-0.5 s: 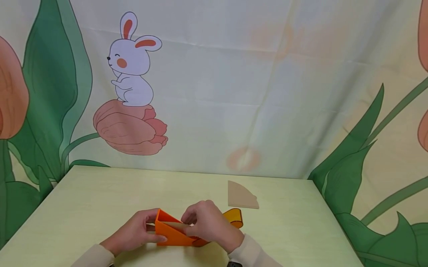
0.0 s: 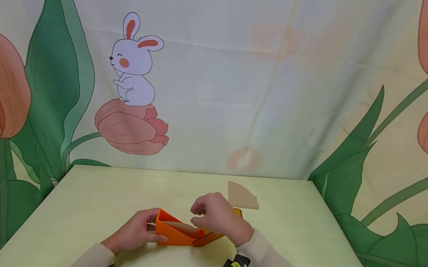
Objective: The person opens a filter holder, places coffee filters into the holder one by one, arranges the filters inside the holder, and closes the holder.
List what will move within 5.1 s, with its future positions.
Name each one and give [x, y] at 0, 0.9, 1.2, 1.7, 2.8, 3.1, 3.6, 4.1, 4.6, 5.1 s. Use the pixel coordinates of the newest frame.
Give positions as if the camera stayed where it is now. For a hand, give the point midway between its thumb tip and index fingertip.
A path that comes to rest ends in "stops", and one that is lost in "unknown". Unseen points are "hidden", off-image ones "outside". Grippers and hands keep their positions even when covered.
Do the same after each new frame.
right hand: [189, 208] [229, 175] [232, 179] [233, 185] [233, 185] [233, 184] [233, 184] [233, 185] [232, 186] [236, 184]

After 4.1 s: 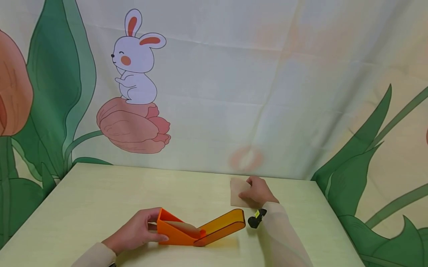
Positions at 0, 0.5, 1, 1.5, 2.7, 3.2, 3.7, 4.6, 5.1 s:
brown paper coffee filter: [238, 194] [239, 193] [241, 194] [243, 191] [228, 188] [211, 191] [199, 198] [188, 209] [184, 210]
right hand: [235, 185] [234, 185] [238, 183] [239, 180] [227, 181] [213, 183] [201, 190] [191, 200] [189, 201]

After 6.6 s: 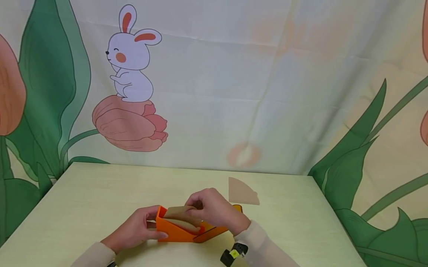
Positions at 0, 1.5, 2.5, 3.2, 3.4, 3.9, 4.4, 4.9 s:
brown paper coffee filter: [179, 213] [175, 219] [175, 222] [178, 223] [181, 224] hidden hidden hidden
right hand: [184, 205] [181, 213] [178, 215] [184, 209] [194, 195] [221, 174] [234, 177] [234, 182]

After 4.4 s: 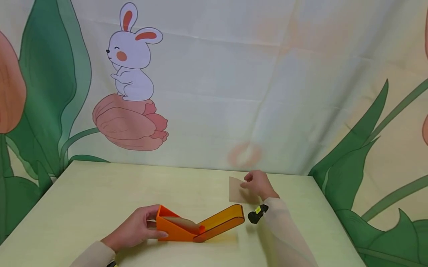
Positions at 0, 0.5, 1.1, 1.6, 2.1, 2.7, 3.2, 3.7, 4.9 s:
brown paper coffee filter: [238, 192] [237, 191] [237, 190] [236, 189] [237, 188] [238, 189] [238, 189] [237, 186] [217, 183]
right hand: [235, 177] [235, 181] [234, 182] [234, 182] [233, 181] [235, 180] [233, 178] [233, 177] [216, 179]

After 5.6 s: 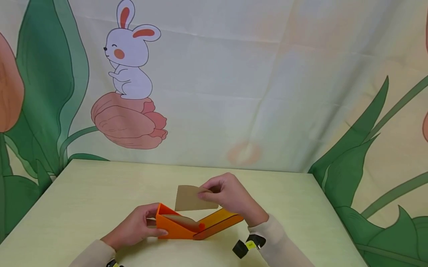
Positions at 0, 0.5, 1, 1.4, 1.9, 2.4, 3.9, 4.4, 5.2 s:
brown paper coffee filter: [192, 199] [186, 203] [180, 209] [177, 211] [177, 212] [175, 212] [178, 221] [180, 221] [181, 216]
right hand: [195, 189] [190, 193] [185, 199] [183, 203] [182, 204] [182, 206] [183, 211] [184, 209] [191, 196]

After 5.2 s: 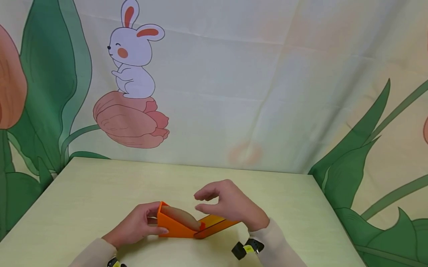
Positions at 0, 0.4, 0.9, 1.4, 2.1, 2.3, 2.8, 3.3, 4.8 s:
right hand: [193, 196] [212, 194] [229, 197] [228, 203] [205, 196] [201, 196] [188, 195] [177, 195] [168, 198]

